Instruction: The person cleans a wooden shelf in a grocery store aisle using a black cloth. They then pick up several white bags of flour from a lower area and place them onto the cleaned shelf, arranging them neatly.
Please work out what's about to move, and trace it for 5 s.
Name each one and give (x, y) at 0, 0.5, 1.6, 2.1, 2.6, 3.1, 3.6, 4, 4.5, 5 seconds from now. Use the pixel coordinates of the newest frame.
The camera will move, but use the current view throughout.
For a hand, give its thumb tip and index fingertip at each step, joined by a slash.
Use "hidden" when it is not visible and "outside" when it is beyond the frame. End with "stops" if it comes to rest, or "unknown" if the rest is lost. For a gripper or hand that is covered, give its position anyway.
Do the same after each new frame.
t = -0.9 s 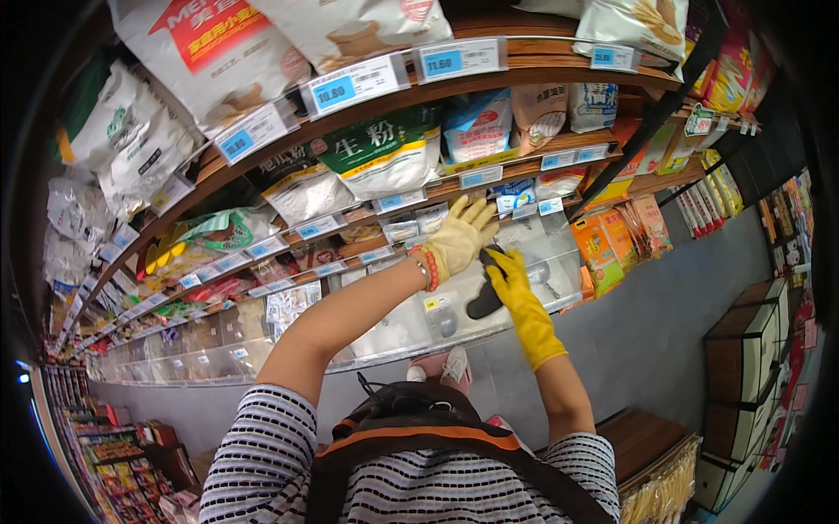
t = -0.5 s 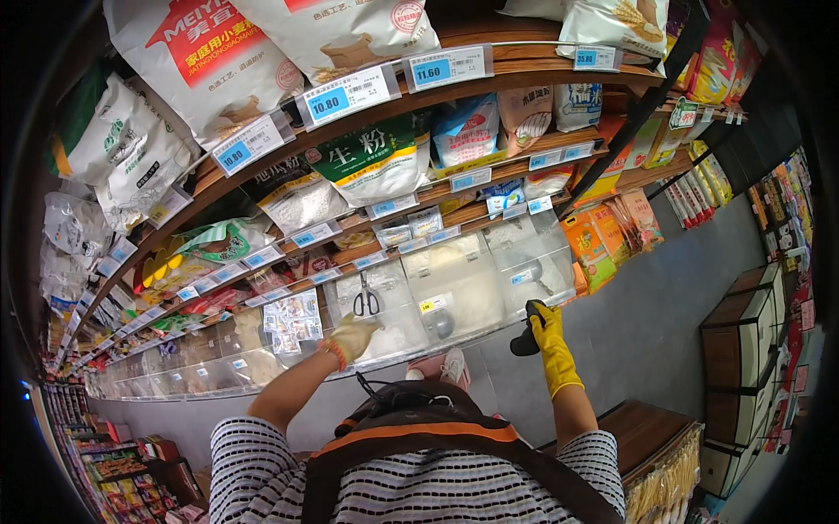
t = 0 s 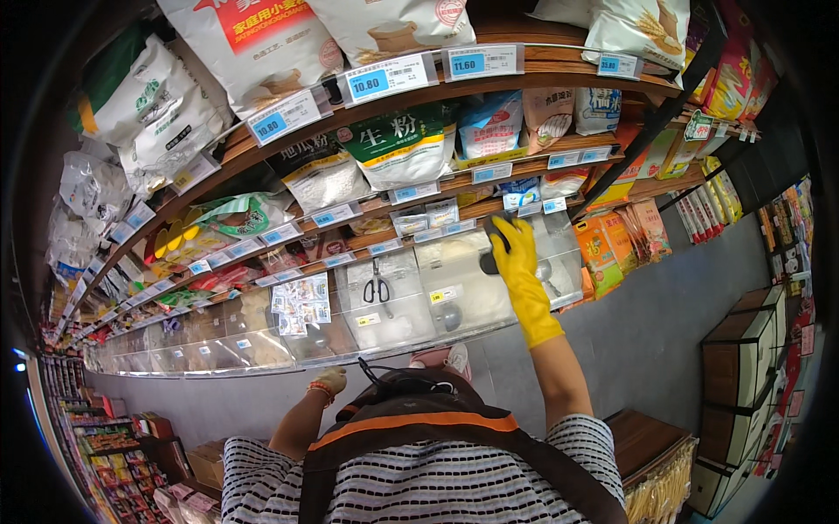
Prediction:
black cloth: (496, 244) (458, 212) (501, 217) (525, 219) (578, 192) (499, 216) (428, 228) (368, 263) (405, 252) (414, 270)
left hand: (343, 377)/(344, 374) (342, 370)/(344, 364) (396, 209)/(406, 209) (391, 201)/(398, 203) (393, 214)/(397, 210) (401, 219)/(384, 206) (391, 205)/(395, 204) (381, 191)/(395, 193) (398, 209)/(404, 201) (352, 231)/(341, 217)
right hand: (493, 237)/(498, 220) (457, 206)/(456, 187) (517, 196)/(529, 185) (549, 195)/(560, 187) (589, 171)/(593, 172) (509, 196)/(523, 190) (432, 205)/(453, 194) (384, 225)/(390, 208) (402, 213)/(414, 197) (410, 256)/(411, 234)

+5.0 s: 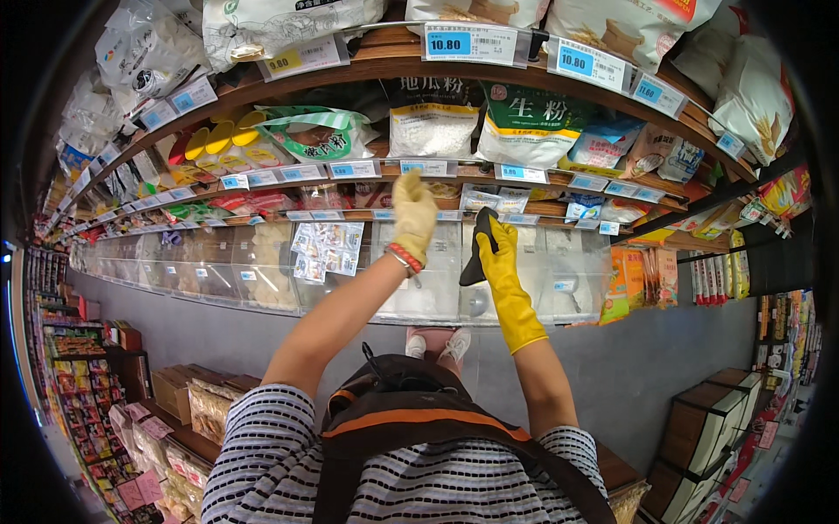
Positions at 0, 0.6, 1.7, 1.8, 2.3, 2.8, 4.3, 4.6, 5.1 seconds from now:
black cloth: (477, 249) (453, 219) (440, 230) (492, 229) (429, 220) (441, 275) (585, 284) (579, 252) (608, 255)
left hand: (431, 191)/(423, 173) (419, 174)/(406, 161) (418, 156)/(414, 154) (429, 160)/(424, 156) (381, 196)/(367, 183) (355, 196)/(349, 178) (364, 343)/(364, 336) (363, 349)/(360, 341) (373, 340)/(374, 331)
right hand: (477, 234)/(484, 213) (465, 188)/(477, 166) (460, 203)/(464, 188) (502, 204)/(513, 194) (445, 192)/(457, 185) (450, 255)/(454, 240) (597, 273)/(602, 276) (590, 252)/(596, 256) (633, 228)/(628, 223)

